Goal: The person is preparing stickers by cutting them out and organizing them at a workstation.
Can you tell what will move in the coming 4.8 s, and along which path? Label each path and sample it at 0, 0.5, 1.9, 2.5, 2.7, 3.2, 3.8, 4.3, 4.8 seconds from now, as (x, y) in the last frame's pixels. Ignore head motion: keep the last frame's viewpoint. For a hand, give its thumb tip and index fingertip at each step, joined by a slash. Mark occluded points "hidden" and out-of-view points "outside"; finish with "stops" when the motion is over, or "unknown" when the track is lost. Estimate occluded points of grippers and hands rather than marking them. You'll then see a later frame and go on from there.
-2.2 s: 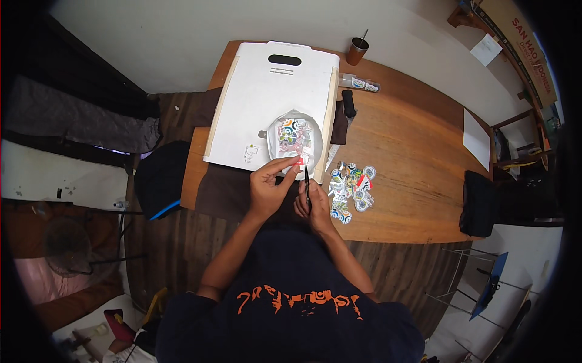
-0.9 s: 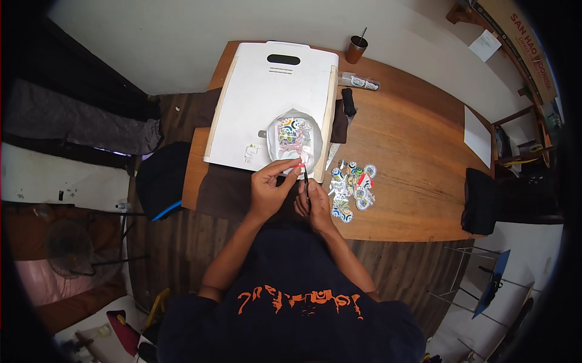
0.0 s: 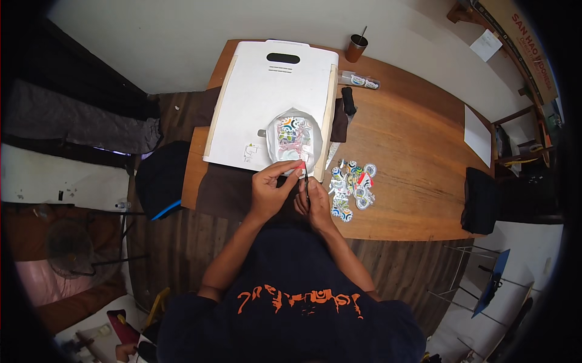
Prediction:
black scissors: (306, 181) (303, 179) hidden hidden hidden (308, 176) (321, 171) (319, 171) (311, 176)

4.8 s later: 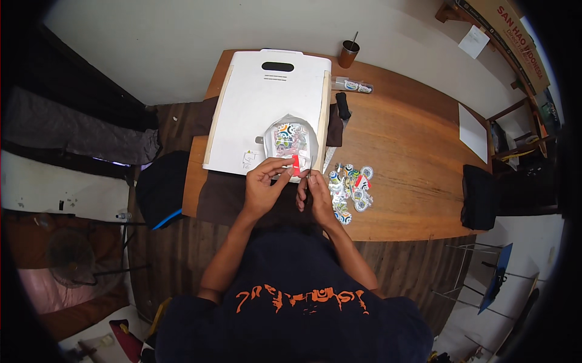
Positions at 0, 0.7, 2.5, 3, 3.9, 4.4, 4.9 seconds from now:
black scissors: (309, 180) (304, 178) hidden hidden (313, 202) (340, 203) (354, 197)
small red and white sticker: (296, 165) (295, 164) (300, 171) (300, 172) (307, 196) (336, 200) (331, 201)
left hand: (286, 169)/(288, 157) (288, 169)/(288, 155) (293, 179)/(293, 163) (293, 179)/(293, 164) (294, 200)/(291, 195) (289, 208)/(290, 200) (274, 211)/(277, 207)
right hand: (308, 174)/(296, 174) (307, 180)/(292, 186) unknown

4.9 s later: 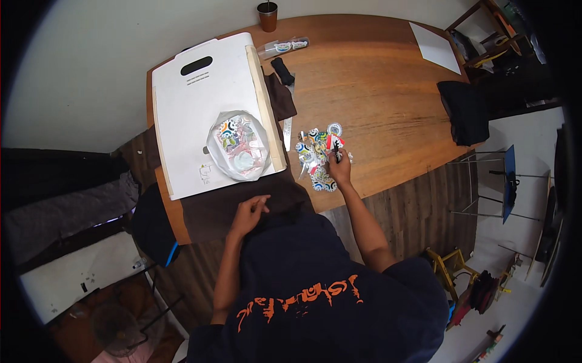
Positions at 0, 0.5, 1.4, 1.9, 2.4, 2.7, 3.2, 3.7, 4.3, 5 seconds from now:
black scissors: (337, 153) (344, 173) (360, 166) (357, 167) (348, 158) (350, 158) (348, 159) (349, 162) (354, 162) (358, 141)
clear sticker with white lettering: hidden hidden hidden hidden hidden hidden (336, 156) (336, 156) (340, 157) (342, 134)
left hand: (262, 201)/(264, 196) (284, 222)/(291, 210) (246, 260)/(250, 252) (239, 292)/(242, 285) (240, 277)/(239, 270) (239, 278)/(241, 273) (234, 279)/(235, 276) (230, 280)/(229, 279) (233, 276)/(229, 277) (243, 275)/(239, 271)
right hand: (326, 151)/(330, 148) (335, 171)/(336, 168) (352, 164)/(353, 161) (347, 165)/(348, 163) (339, 159)/(346, 149) (341, 158)/(346, 149) (340, 159)/(344, 152) (340, 161)/(347, 151) (342, 164)/(350, 165) (341, 139)/(347, 141)

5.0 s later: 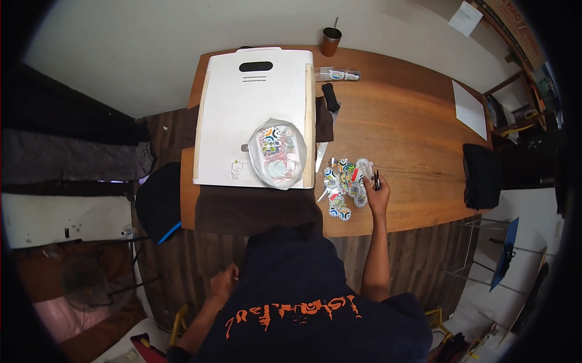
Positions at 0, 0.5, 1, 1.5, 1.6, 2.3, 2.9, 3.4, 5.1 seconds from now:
black scissors: (376, 181) (358, 165) (330, 164) (314, 160) (314, 161) (325, 167) (320, 175) (308, 194) (298, 196)
clear sticker with white lettering: (364, 172) (340, 156) (308, 158) (291, 160) (287, 163) (290, 171) (292, 169) (279, 156) hidden
left hand: (232, 276)/(229, 272) (238, 273)/(240, 265) (245, 262)/(247, 258) (266, 195)/(261, 177) (279, 174)/(266, 148) (285, 180)/(286, 171) (285, 176)/(281, 159) (279, 175)/(279, 157) unknown
right hand: (362, 176)/(366, 179) (337, 162)/(344, 162) (310, 168)/(317, 165) (295, 167)/(301, 156) (291, 167)/(298, 150) (305, 171)/(309, 159) (297, 173)/(296, 174) (308, 194)/(293, 194) (302, 200)/(288, 207)

